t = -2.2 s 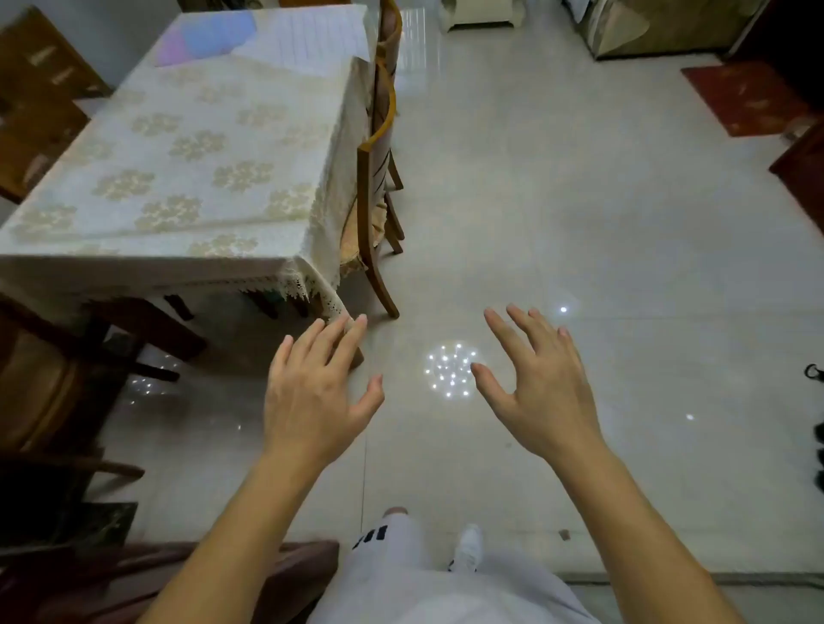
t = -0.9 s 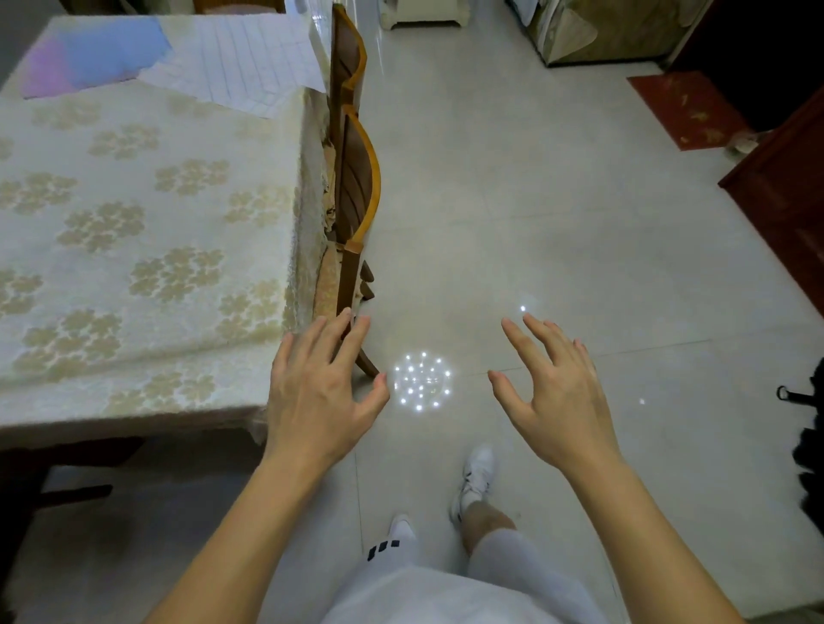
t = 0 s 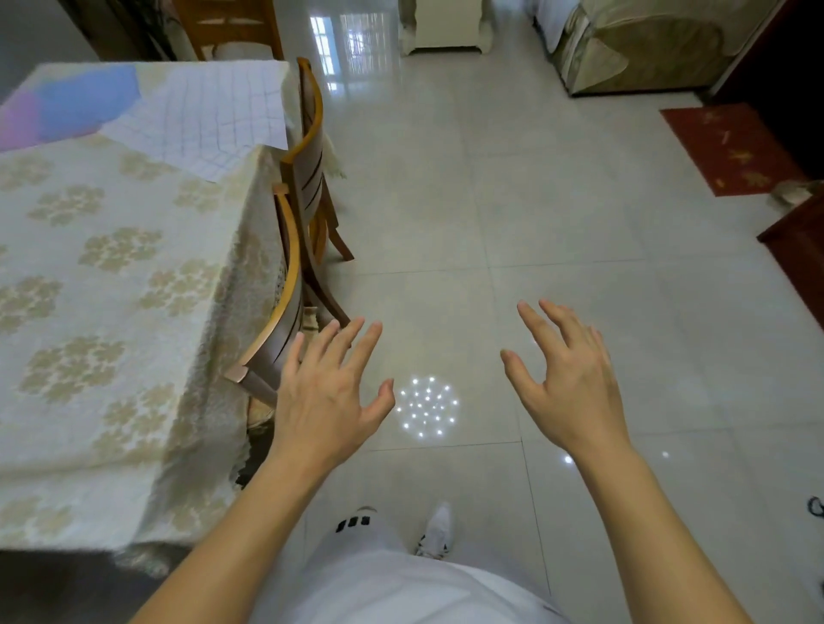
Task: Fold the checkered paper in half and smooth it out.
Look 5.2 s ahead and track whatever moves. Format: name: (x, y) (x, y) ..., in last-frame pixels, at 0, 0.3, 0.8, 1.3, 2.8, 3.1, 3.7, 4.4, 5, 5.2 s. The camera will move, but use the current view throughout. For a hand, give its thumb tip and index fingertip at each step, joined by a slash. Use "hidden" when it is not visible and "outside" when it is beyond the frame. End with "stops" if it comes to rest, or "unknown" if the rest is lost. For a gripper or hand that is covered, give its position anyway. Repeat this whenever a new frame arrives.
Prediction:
left hand: (387, 380)/(371, 324) (402, 333)/(382, 283) (400, 223)/(385, 187) (375, 125)/(363, 100) (420, 10)/outside (407, 1)/outside outside outside outside outside
right hand: (510, 353)/(525, 309) (499, 315)/(508, 274) (482, 214)/(491, 185) (451, 121)/(461, 105) (476, 0)/outside outside outside outside outside outside

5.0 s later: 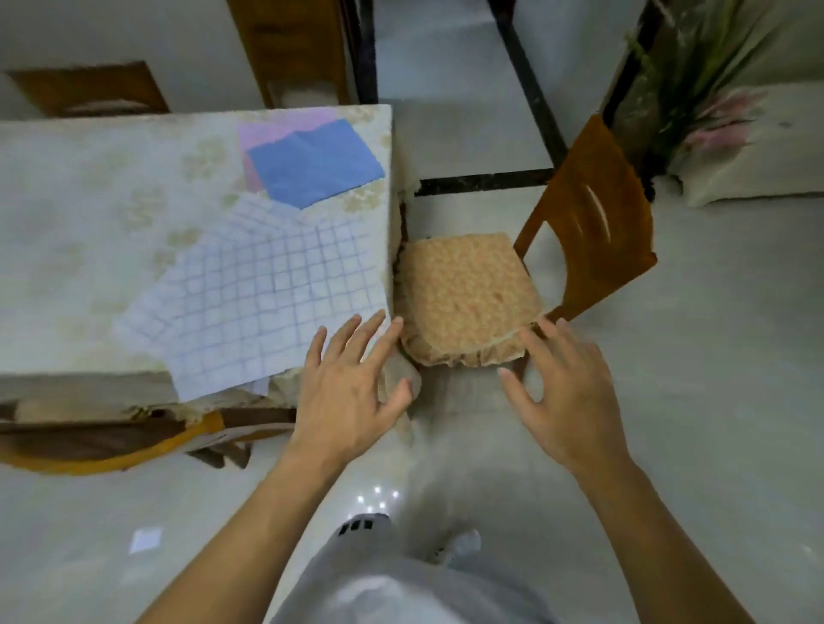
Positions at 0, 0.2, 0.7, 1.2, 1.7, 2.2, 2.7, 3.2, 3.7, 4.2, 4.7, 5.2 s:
white checkered paper with black grid lines: (273, 300) (273, 300) (273, 300) (273, 300) (273, 300) (273, 300) (273, 300) (269, 288) (260, 307) (263, 305) (278, 302) (293, 315)
left hand: (405, 378)/(393, 324) (331, 393)/(309, 342) (242, 363)/(220, 329) (239, 363)/(229, 340) (249, 385)/(246, 360) (263, 383)/(252, 357) (256, 365)/(250, 349) (185, 355)/(185, 358) (143, 339)/(143, 348) (144, 323)/(144, 332) (162, 281)/(159, 283) (193, 286)/(192, 288)
right hand: (506, 372)/(521, 330) (434, 359)/(441, 318) (356, 323)/(357, 289) (331, 322)/(328, 301) (345, 358)/(338, 343) (338, 345)/(339, 345) (322, 304)/(322, 309) (332, 291)/(334, 292) (336, 282)/(341, 284) (333, 268)/(337, 265) (320, 231)/(322, 231) (328, 246)/(326, 244)

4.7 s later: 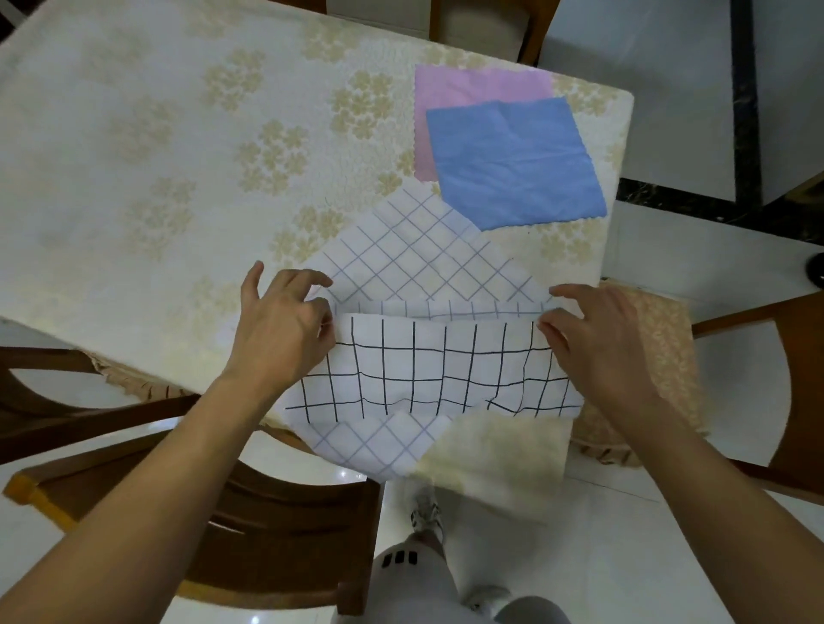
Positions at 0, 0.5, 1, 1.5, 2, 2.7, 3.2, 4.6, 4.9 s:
left hand: (316, 327)/(312, 330) (334, 309)/(331, 308) (346, 342)/(343, 331) (363, 410)/(356, 397) (365, 401)/(359, 398) (347, 407)/(342, 403) (336, 387)/(330, 358) (415, 356)/(403, 314) (408, 356)/(401, 313)
right hand: (550, 322)/(553, 322) (517, 306)/(517, 303) (510, 320)/(509, 313) (513, 399)/(518, 395) (532, 396)/(537, 402) (550, 397)/(555, 406) (513, 385)/(511, 369) (473, 350)/(498, 309) (524, 354)/(547, 312)

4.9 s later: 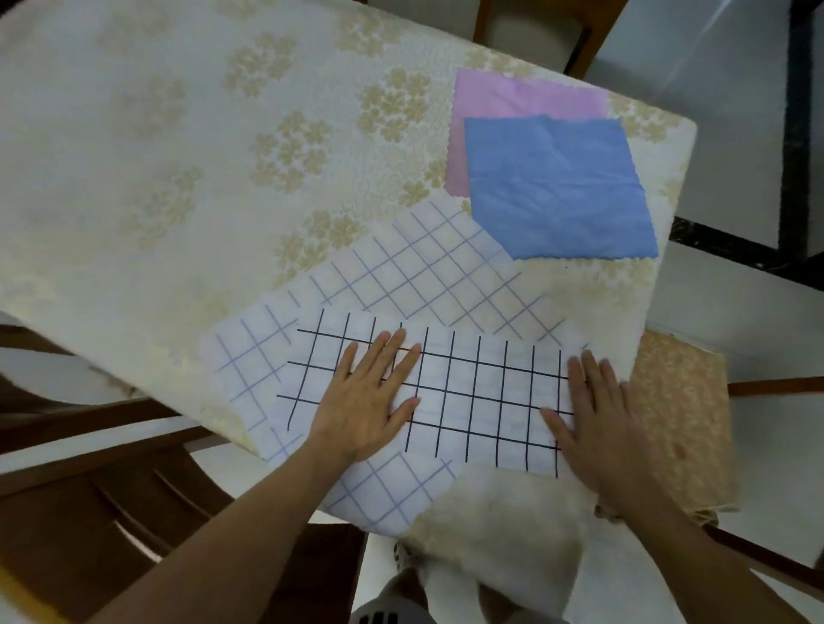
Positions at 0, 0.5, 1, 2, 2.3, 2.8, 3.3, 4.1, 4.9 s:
white checkered paper with black grid lines: (447, 392) (447, 392) (447, 392) (419, 385) (420, 386) (420, 382) (402, 379) (346, 371) (510, 468)
left hand: (415, 396)/(412, 345) (317, 438)/(282, 417) (280, 469)/(258, 472) (278, 410)/(260, 412) (283, 412)/(268, 417) (282, 401)/(269, 401) (230, 380)/(221, 380) outside outside
right hand: (550, 409)/(581, 362) (489, 354)/(478, 326) (390, 342)/(372, 329) (302, 349)/(277, 340) (301, 350)/(290, 340) (306, 332)/(302, 327) (304, 284)/(304, 285) (300, 74)/(324, 91) (638, 479)/(643, 481)

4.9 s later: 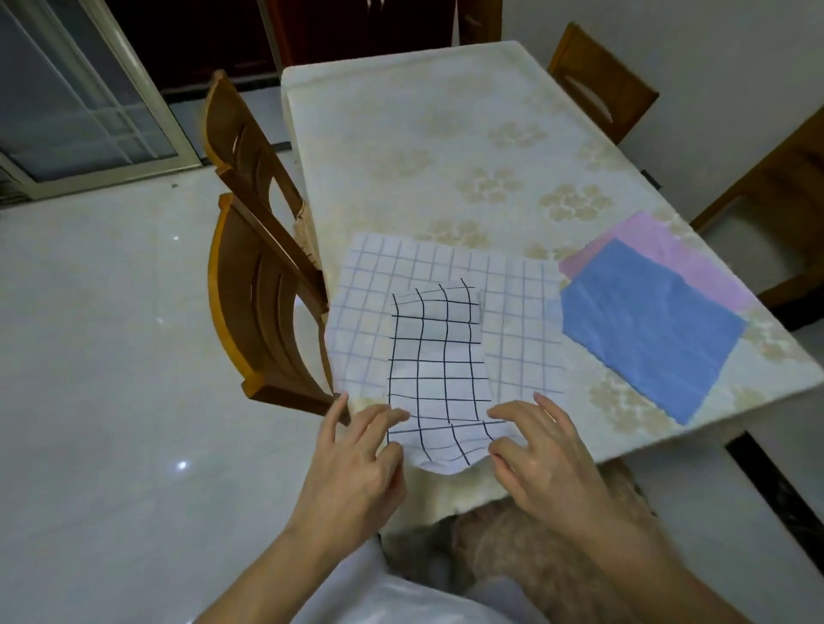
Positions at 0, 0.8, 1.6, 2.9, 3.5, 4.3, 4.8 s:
white checkered paper with black grid lines: (438, 383) (450, 385) (450, 370) stops
left hand: (395, 472)/(391, 467) (402, 360)/(401, 352) (404, 310)/(409, 304) (431, 339)/(422, 306) (434, 398)/(424, 357) (408, 429)/(412, 392) (397, 427)/(396, 415)
right hand: (500, 454)/(502, 458) (497, 357)/(497, 355) (484, 323)/(485, 318) (441, 336)/(467, 312) (444, 385)/(471, 355) (472, 430)/(472, 399) (476, 426)/(477, 426)

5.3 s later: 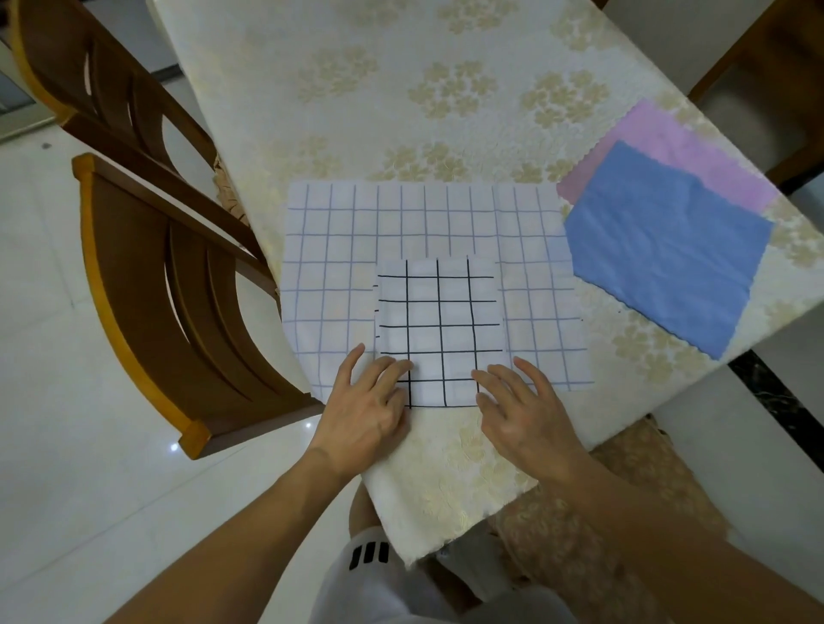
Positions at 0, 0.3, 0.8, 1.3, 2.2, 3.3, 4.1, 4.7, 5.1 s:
white checkered paper with black grid lines: (440, 333) (439, 329) (453, 385) (449, 443) (442, 414) (443, 442) stops
left hand: (401, 407)/(392, 401) (393, 400)/(385, 397) (389, 471)/(383, 469) (402, 526)/(394, 511) (385, 372)/(373, 365) (441, 467)/(410, 412) (430, 452)/(398, 402) (401, 445)/(368, 414) (391, 447)/(377, 450)
right hand: (489, 404)/(490, 398) (497, 387)/(501, 394) (522, 451)/(524, 460) (535, 481)/(537, 485) (489, 372)/(493, 367) (455, 452)/(464, 390) (445, 442)/(453, 382) (476, 428)/(484, 381) (492, 417)/(515, 413)

